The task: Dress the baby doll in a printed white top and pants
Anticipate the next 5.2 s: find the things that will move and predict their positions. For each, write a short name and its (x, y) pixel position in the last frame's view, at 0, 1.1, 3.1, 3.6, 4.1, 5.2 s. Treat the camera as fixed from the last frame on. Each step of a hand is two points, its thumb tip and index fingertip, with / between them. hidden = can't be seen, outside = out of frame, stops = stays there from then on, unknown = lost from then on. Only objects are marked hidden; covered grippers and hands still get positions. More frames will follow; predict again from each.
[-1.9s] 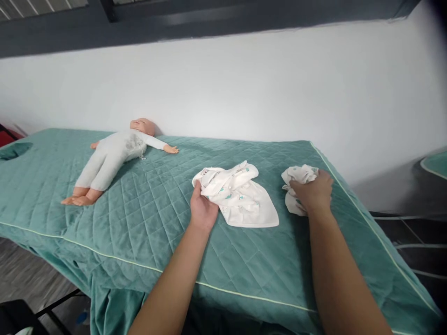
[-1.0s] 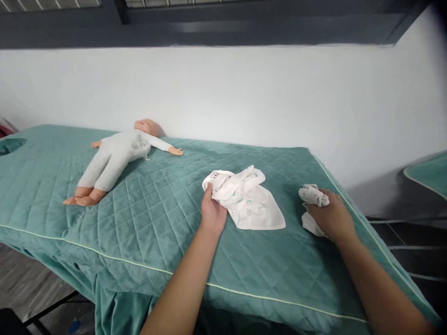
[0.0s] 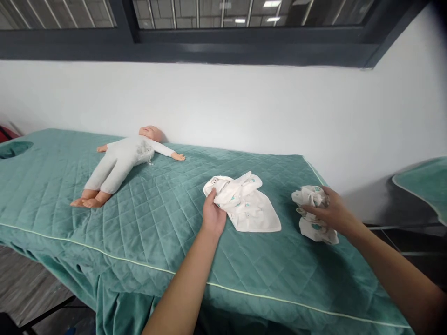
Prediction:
printed white baby top: (244, 203) (229, 203) (211, 221) (211, 221) (211, 221) (220, 199)
left hand: (216, 186)/(220, 180) (223, 166)/(238, 160) unknown
right hand: (302, 201)/(317, 186) (266, 161)/(246, 163) unknown

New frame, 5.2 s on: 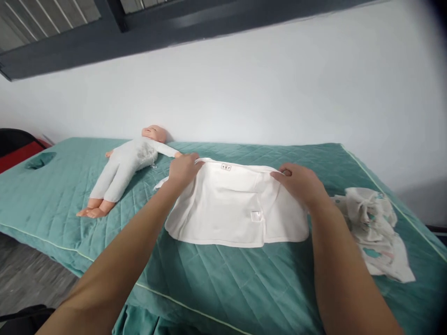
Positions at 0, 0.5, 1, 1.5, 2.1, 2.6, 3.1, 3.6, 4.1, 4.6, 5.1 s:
printed white baby top: (230, 205) (236, 197) (233, 195) (233, 195) (232, 193) (229, 192) (228, 192) (228, 193) (226, 191) (225, 193) (229, 193)
left hand: (202, 161)/(197, 161) (227, 181)/(230, 175) (226, 169)/(219, 156) (226, 168)/(219, 156) (223, 173)/(220, 165) (186, 181)/(182, 169) (170, 175)/(168, 169) (184, 186)/(181, 189) (168, 181)/(167, 179) (168, 182)/(169, 177) (171, 181)/(170, 175)
right hand: (274, 172)/(278, 175) (243, 174)/(241, 165) (235, 179)/(244, 166) (235, 177)/(245, 163) (235, 175)/(244, 166) (234, 175)/(244, 166) (235, 176)/(242, 167) (232, 185)/(232, 178) (263, 173)/(262, 165) (220, 185)/(220, 175) (197, 173)/(200, 167)

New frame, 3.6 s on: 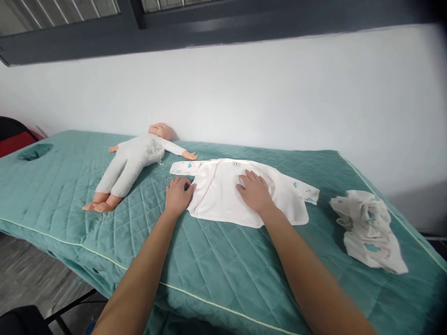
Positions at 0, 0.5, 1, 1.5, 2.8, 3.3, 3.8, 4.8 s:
baby doll: (138, 155) (138, 155) (138, 155) (138, 155) (138, 155) (157, 148) (245, 168) (237, 184)
left hand: (193, 184)/(190, 186) (178, 178)/(176, 176) (177, 179)/(179, 175) (180, 178)/(179, 172) (113, 153)/(110, 149) (131, 144)/(141, 152) (230, 171)/(228, 170) (207, 172)/(210, 173)
right hand: (240, 184)/(239, 178) (271, 174)/(269, 167) (229, 184)/(228, 174) (205, 171)/(208, 167) (170, 139)/(178, 136) (160, 121)/(173, 126) (245, 131)/(242, 134) (228, 176)/(217, 165)

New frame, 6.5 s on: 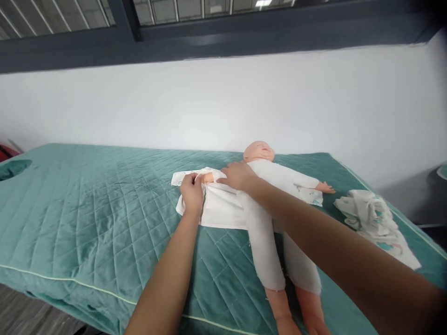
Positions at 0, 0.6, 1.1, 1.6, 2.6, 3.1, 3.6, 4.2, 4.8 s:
printed white baby top: (232, 204) (233, 201) (232, 200) (250, 199) (254, 197) (254, 197) (246, 195) (237, 192) (240, 190)
baby doll: (270, 200) (270, 198) (265, 193) (245, 191) (242, 193) stops
left hand: (200, 175)/(201, 176) (203, 176)/(199, 175) (205, 177)/(206, 179) (222, 162)/(222, 165) (209, 215)/(209, 209) (207, 227)/(212, 224) unknown
right hand: (218, 180)/(225, 176) (247, 165)/(250, 155) (289, 172)/(288, 173) (276, 177)/(267, 167) unknown

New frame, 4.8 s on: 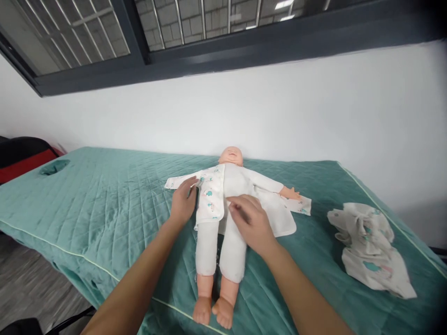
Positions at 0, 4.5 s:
right hand: (234, 205)/(227, 201) (244, 204)/(240, 185)

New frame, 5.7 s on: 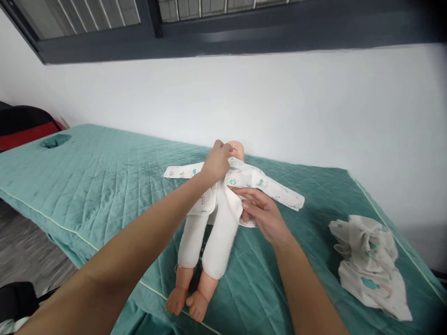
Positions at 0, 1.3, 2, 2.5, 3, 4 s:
left hand: (223, 159)/(232, 152) (189, 217)/(194, 210) (184, 213)/(183, 214) (184, 216)/(180, 214) (186, 193)/(188, 194) (188, 186)/(190, 187)
right hand: (243, 200)/(236, 192) (244, 222)/(248, 210) (256, 233)/(256, 218) (244, 237)/(248, 217) (304, 201)/(312, 199) (297, 198)/(304, 198)

